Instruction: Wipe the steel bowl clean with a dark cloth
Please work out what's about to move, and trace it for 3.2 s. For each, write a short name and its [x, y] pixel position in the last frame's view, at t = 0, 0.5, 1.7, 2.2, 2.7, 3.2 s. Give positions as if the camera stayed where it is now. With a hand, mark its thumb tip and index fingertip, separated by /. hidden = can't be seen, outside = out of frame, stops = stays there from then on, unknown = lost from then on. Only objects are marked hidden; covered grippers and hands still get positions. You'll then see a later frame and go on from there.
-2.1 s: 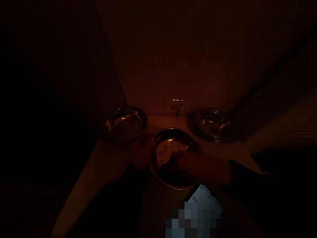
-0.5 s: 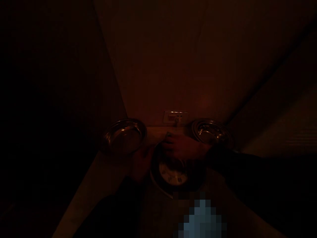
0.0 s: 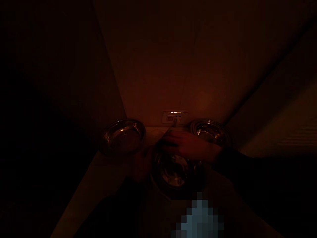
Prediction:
dark cloth: [171, 145] [186, 172] [171, 165] [161, 171] [153, 165] [161, 152]
left hand: [154, 146]/[158, 149] [155, 147]/[157, 147] [152, 146]/[156, 146] [150, 146]/[154, 148] [139, 147]/[150, 148] unknown
right hand: [171, 149]/[162, 148] [188, 167]/[184, 169] [177, 169]/[167, 153] [163, 170]/[152, 163] [156, 173]/[144, 160] [164, 150]/[156, 143]

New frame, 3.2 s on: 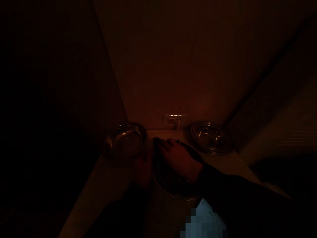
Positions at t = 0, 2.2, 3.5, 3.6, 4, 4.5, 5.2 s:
steel bowl: hidden [179, 165] [180, 167] [180, 167] [180, 165] [180, 163] [186, 159]
dark cloth: [162, 155] hidden [235, 180] [236, 181] [231, 181] [236, 189] [241, 185]

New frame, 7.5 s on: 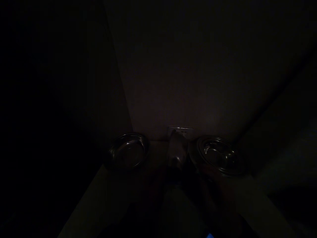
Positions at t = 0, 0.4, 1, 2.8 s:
steel bowl: [177, 155] [179, 147] [181, 134] hidden
dark cloth: [193, 175] [189, 181] [199, 152] [192, 157]
right hand: [200, 178]/[198, 168] [193, 187]/[186, 173] [199, 138]/[192, 126] [189, 153]/[183, 145]

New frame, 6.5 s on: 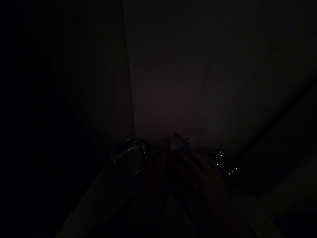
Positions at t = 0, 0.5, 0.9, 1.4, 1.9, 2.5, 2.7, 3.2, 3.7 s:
steel bowl: [177, 151] [177, 150] [177, 149] [176, 150] [176, 152] [175, 156] [175, 153] [175, 159] [175, 156]
dark cloth: [182, 169] [181, 169] [181, 167] [181, 167] [184, 166] [183, 165] [180, 165] [188, 169] [189, 170]
right hand: [182, 174]/[172, 158] [181, 173]/[171, 158] [179, 173]/[170, 157] [178, 174]/[170, 157] [179, 172]/[171, 156] [181, 170]/[173, 154] [175, 178]/[166, 163] [185, 168]/[177, 151] [187, 168]/[179, 150]

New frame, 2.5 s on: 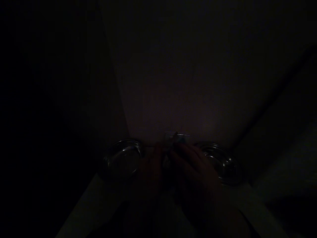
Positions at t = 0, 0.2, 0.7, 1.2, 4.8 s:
dark cloth: [179, 162] [176, 162] [184, 166] [185, 167] [180, 171]
left hand: [156, 149]/[158, 151] [157, 144]/[159, 147] [162, 148]/[165, 148] [161, 146]/[164, 152] unknown
right hand: [178, 168]/[169, 152] [172, 177]/[162, 163] [182, 165]/[172, 149] [184, 165]/[175, 148] [180, 175]/[168, 156]

